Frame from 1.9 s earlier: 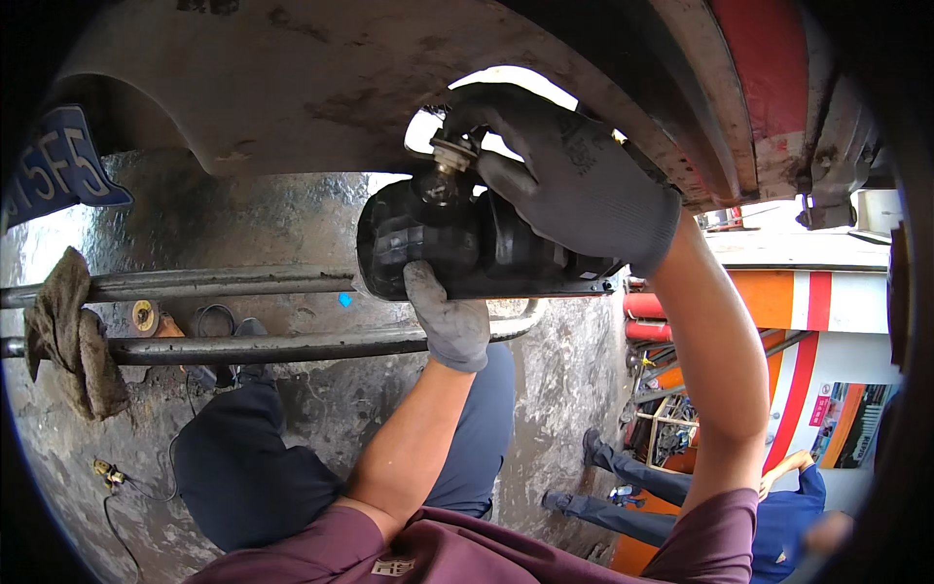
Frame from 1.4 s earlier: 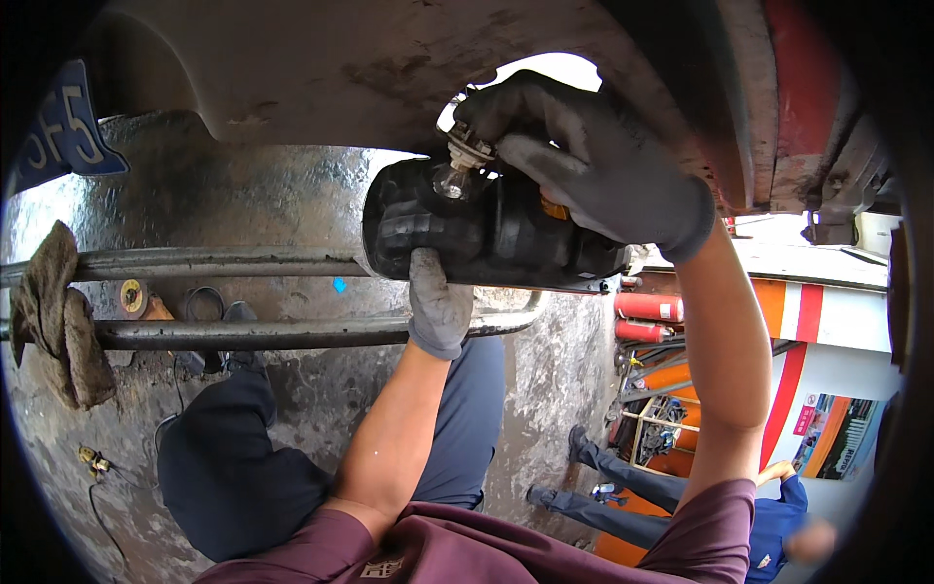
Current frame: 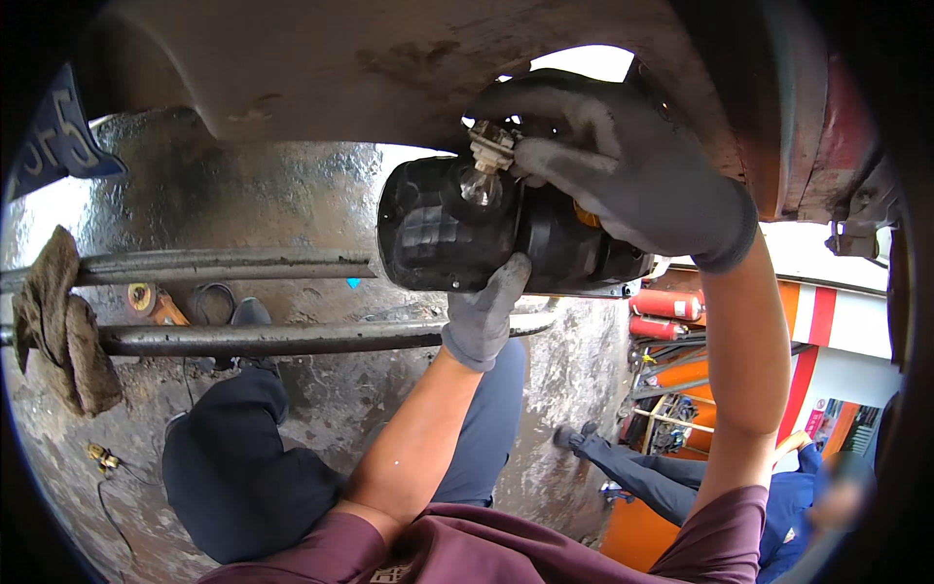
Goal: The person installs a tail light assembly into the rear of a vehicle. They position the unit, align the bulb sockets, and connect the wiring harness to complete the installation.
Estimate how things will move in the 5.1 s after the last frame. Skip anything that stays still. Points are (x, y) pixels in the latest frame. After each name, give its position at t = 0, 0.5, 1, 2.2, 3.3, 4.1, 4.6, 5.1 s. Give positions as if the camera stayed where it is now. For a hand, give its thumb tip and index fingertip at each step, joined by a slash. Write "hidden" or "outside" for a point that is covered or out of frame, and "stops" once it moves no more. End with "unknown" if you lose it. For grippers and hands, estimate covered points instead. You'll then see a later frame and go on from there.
black tail light assembly: (514, 234) (525, 231) (514, 231) (513, 234) (525, 249) (530, 244) (533, 241) (547, 245)
white socket with clear bulb: (492, 145) (500, 148) (491, 146) (514, 126) (518, 138) (526, 141) (529, 143) (515, 147)
left hand: (520, 268)/(501, 209) (543, 253)/(529, 221) (525, 256)/(515, 231) (516, 256)/(515, 223) (539, 286)/(531, 255) (539, 275)/(530, 227) (556, 272)/(535, 236) (580, 263)/(567, 220)
right hand: (517, 150)/(491, 116) (525, 157)/(497, 118) (528, 149)/(506, 131) (566, 150)/(552, 125) (554, 152)/(546, 128) (580, 144)/(544, 116) (560, 132)/(535, 118) (535, 126)/(534, 131)

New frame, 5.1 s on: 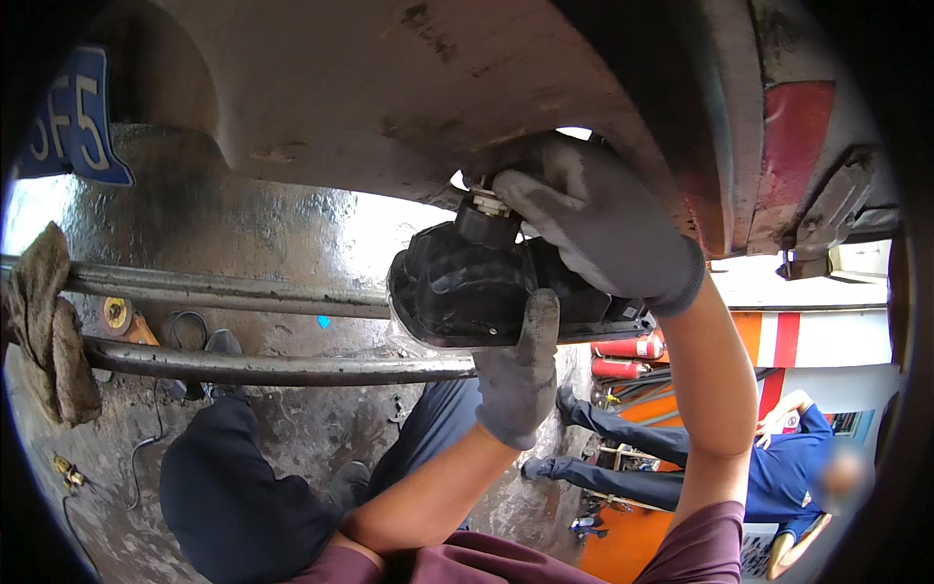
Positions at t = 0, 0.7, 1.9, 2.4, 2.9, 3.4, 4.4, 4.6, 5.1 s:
white socket with clear bulb: (492, 203) (495, 192) (478, 200) (475, 194) (480, 193) (476, 194) (481, 181) (476, 179) (477, 187)
left hand: (545, 305)/(533, 267) (560, 307)/(543, 268) (541, 310)/(527, 267) (538, 300)/(500, 260) (549, 302)/(520, 268) (543, 299)/(523, 270) (542, 308)/(531, 258) (534, 305)/(515, 258) (533, 307)/(509, 262)
right hand: (510, 186)/(508, 188) (523, 184)/(502, 166) (500, 194)/(501, 202) (509, 202)/(493, 172) (519, 224)/(491, 176) (530, 217)/(484, 174) (512, 189)/(499, 161) (502, 174)/(497, 169) (504, 197)/(483, 169)

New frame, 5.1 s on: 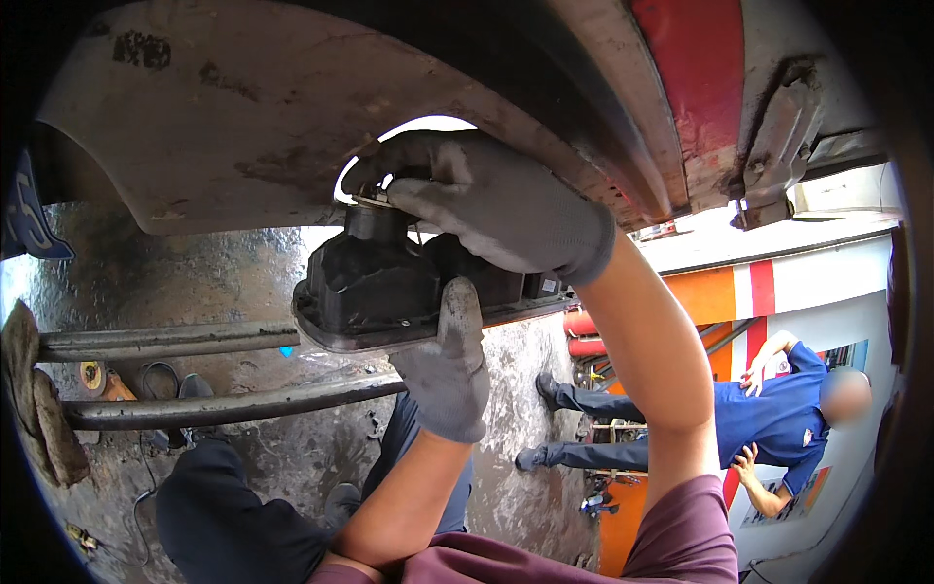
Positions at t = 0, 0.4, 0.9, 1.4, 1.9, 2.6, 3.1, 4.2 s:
black tail light assembly: (429, 286) (434, 286) (429, 287) (424, 285) (427, 284) (424, 279) (422, 279) (413, 277)
white socket with clear bulb: (374, 200) (377, 203) (372, 205) (370, 207) (381, 193) (383, 182) (385, 180) (372, 189)
left hand: (462, 308)/(428, 267) (465, 310)/(447, 272) (455, 302)/(425, 267) (449, 297)/(425, 263) (458, 298)/(433, 262) (456, 301)/(438, 263) (429, 308)/(406, 266) (398, 302)/(367, 248)
right hand: (399, 206)/(380, 180) (401, 211)/(382, 187) (393, 205)/(372, 186) (388, 201)/(378, 191) (417, 215)/(401, 195) (409, 181)/(403, 199) (405, 222)/(406, 204) (389, 221)/(394, 190)

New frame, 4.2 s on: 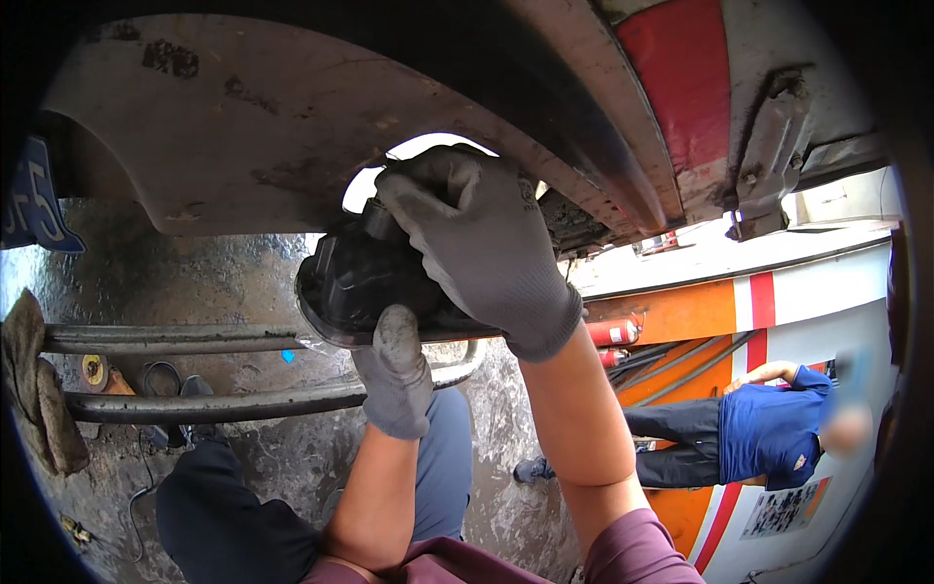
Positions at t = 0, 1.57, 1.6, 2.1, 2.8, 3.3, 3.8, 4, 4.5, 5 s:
white socket with clear bulb: (379, 200) (367, 204) (367, 205) (365, 210) (359, 209) (358, 209) (355, 209) (360, 209) (364, 210) (368, 207)
left hand: (402, 308)/(373, 256) (445, 328)/(415, 278) (443, 328)/(416, 279) (437, 335)/(422, 283) (429, 332)/(421, 282) (418, 331)/(425, 279) (432, 326)/(435, 279) (435, 327)/(437, 276) (438, 327)/(448, 278) (444, 317)/(432, 272)
right hand: (395, 230)/(400, 202) (488, 233)/(483, 211) (487, 234)/(483, 213) (478, 219)/(476, 221) (494, 221)/(480, 218) (487, 241)/(476, 218) (476, 221)/(476, 230) (480, 228)/(470, 222) (474, 232)/(468, 221) (471, 233)/(469, 214)

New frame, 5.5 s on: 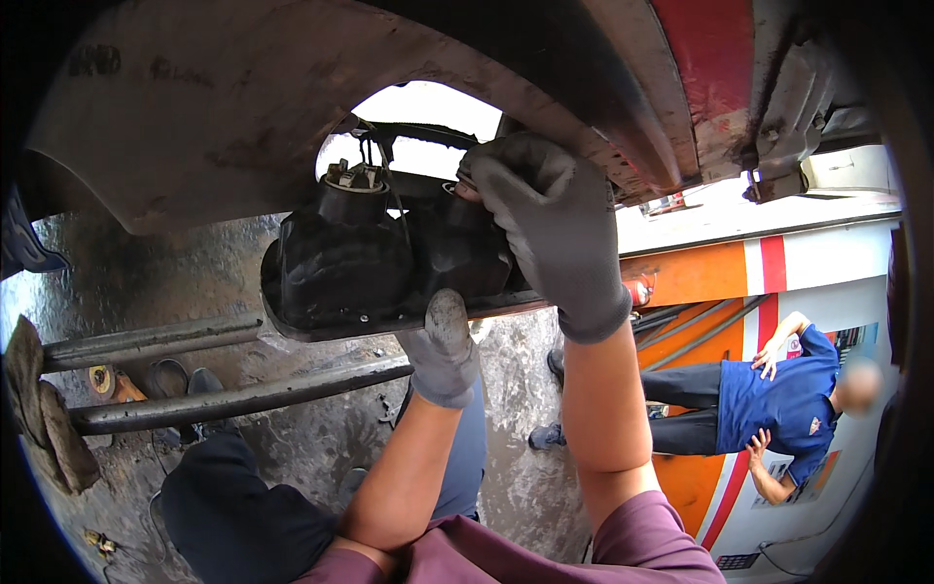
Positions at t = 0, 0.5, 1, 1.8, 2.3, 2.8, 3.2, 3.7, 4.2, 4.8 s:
black tail light assembly: (414, 263) (414, 261) (434, 255) (430, 253) (428, 263) (422, 263) (422, 264) (416, 264) (423, 254) (476, 223)
white socket with clear bulb: (355, 180) (359, 179) (379, 166) (375, 165) (367, 180) (357, 180) (351, 183) (345, 180) (318, 177) hidden
brown socket with amber bulb: (466, 190) (453, 187) (480, 176) (474, 179) (472, 188) (475, 185) (463, 181) (472, 185) (433, 179) hidden
left hand: (442, 298)/(423, 250) (447, 298)/(441, 237) (476, 286)/(443, 247) (483, 286)/(471, 252) (465, 298)/(451, 267) (452, 296)/(446, 264) (449, 294)/(440, 243) (455, 294)/(454, 246) (390, 291)/(379, 256) (509, 228)/(511, 182)
right hand: (479, 181)/(478, 178) (480, 188)/(478, 171) (500, 182)/(490, 172) (498, 177)/(479, 178) (491, 187)/(475, 179) (511, 195)/(484, 185) (471, 197)/(482, 180) (465, 214)/(493, 185) (565, 317)/(573, 287) (504, 260)/(473, 220)

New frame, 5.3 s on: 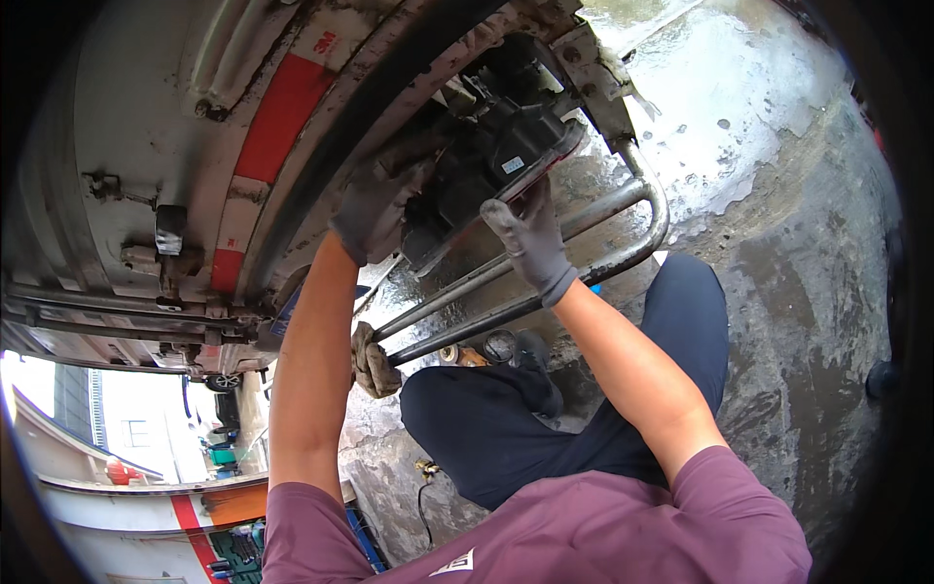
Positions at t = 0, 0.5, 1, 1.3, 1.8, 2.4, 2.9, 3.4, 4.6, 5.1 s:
left hand: (431, 164)/(442, 147) (426, 164)/(436, 146) (427, 180)/(438, 152) (430, 183)/(437, 156) (427, 165)/(437, 149) (437, 166)/(438, 149) (432, 158)/(435, 139) (424, 161)/(433, 144) (436, 153)/(445, 138) (426, 155)/(440, 140)
right hand: (482, 209)/(523, 158) (478, 199)/(509, 155) (484, 208)/(512, 155) (484, 210)/(511, 159) (486, 206)/(521, 155) (484, 205)/(515, 156) (485, 200)/(521, 150) (477, 188)/(501, 146) (502, 183)/(508, 165) (496, 187)/(508, 162)

